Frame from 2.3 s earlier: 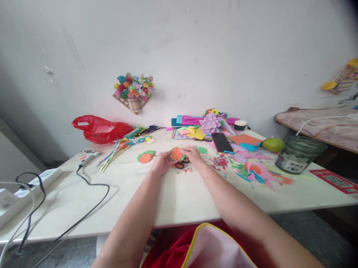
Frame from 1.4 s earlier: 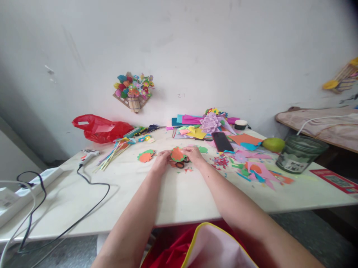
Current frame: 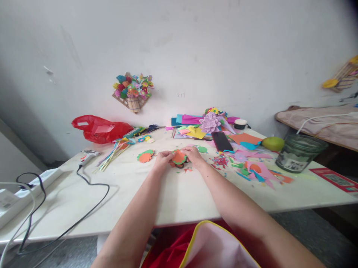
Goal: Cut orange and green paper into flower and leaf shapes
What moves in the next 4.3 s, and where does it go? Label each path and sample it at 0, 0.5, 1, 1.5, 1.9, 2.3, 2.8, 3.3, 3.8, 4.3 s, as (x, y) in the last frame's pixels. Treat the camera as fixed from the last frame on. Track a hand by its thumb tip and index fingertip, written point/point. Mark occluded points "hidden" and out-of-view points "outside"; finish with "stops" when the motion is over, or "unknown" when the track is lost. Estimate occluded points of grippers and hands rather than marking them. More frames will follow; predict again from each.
orange and green paper cutout stack: (179, 157) (178, 155) (178, 154) (179, 154) (180, 155) (180, 155) (179, 155) (176, 154) (176, 154) (168, 151)
right hand: (178, 151)/(178, 152) (179, 149)/(178, 150) (180, 148)/(179, 149) (180, 148)/(179, 149) (180, 148)/(180, 149) (180, 149)/(180, 149) (180, 148)/(181, 151) (178, 145)/(181, 152) (175, 149)/(181, 154) (179, 158)/(179, 157)

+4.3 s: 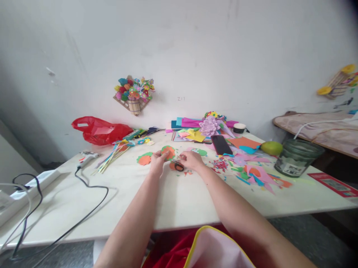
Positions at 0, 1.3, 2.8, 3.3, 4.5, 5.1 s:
black-handled scissors: (178, 164) (177, 155) (178, 157) stops
right hand: (179, 161)/(179, 160) (172, 156)/(176, 159) (174, 159)/(179, 165) (175, 161)/(179, 166) (179, 163)/(181, 166) (178, 164)/(181, 166)

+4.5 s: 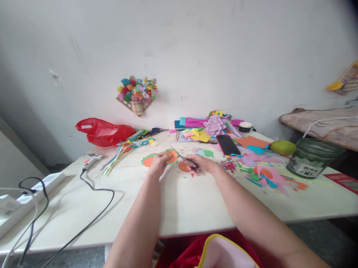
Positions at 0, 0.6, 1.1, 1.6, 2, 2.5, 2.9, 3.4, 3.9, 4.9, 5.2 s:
right hand: (185, 164)/(188, 167) (184, 165)/(187, 167) (184, 166)/(186, 167) (186, 168)/(186, 167) (187, 168)/(185, 167) (183, 167)/(186, 167) (183, 164)/(185, 166) (181, 162)/(184, 163) (180, 159)/(185, 162) (177, 160)/(183, 162) (177, 160)/(182, 161)

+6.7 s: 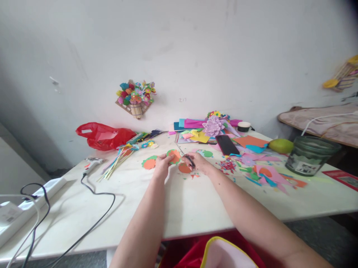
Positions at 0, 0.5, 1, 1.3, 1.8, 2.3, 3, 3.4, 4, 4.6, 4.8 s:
orange and green paper cutout stack: (173, 157) (181, 162) (178, 159) (175, 156) (169, 153) stops
black-handled scissors: (185, 156) (189, 150) (188, 152) (188, 153) (183, 158) (182, 159) stops
left hand: (175, 155)/(172, 158) (183, 161)/(179, 163) (182, 159)/(180, 160) (179, 156)/(176, 157) (172, 153)/(169, 154) stops
right hand: (179, 160)/(183, 160) (182, 156)/(186, 151) (183, 159)/(185, 153) (182, 159)/(184, 155) (177, 160)/(183, 165) (177, 163)/(184, 168) stops

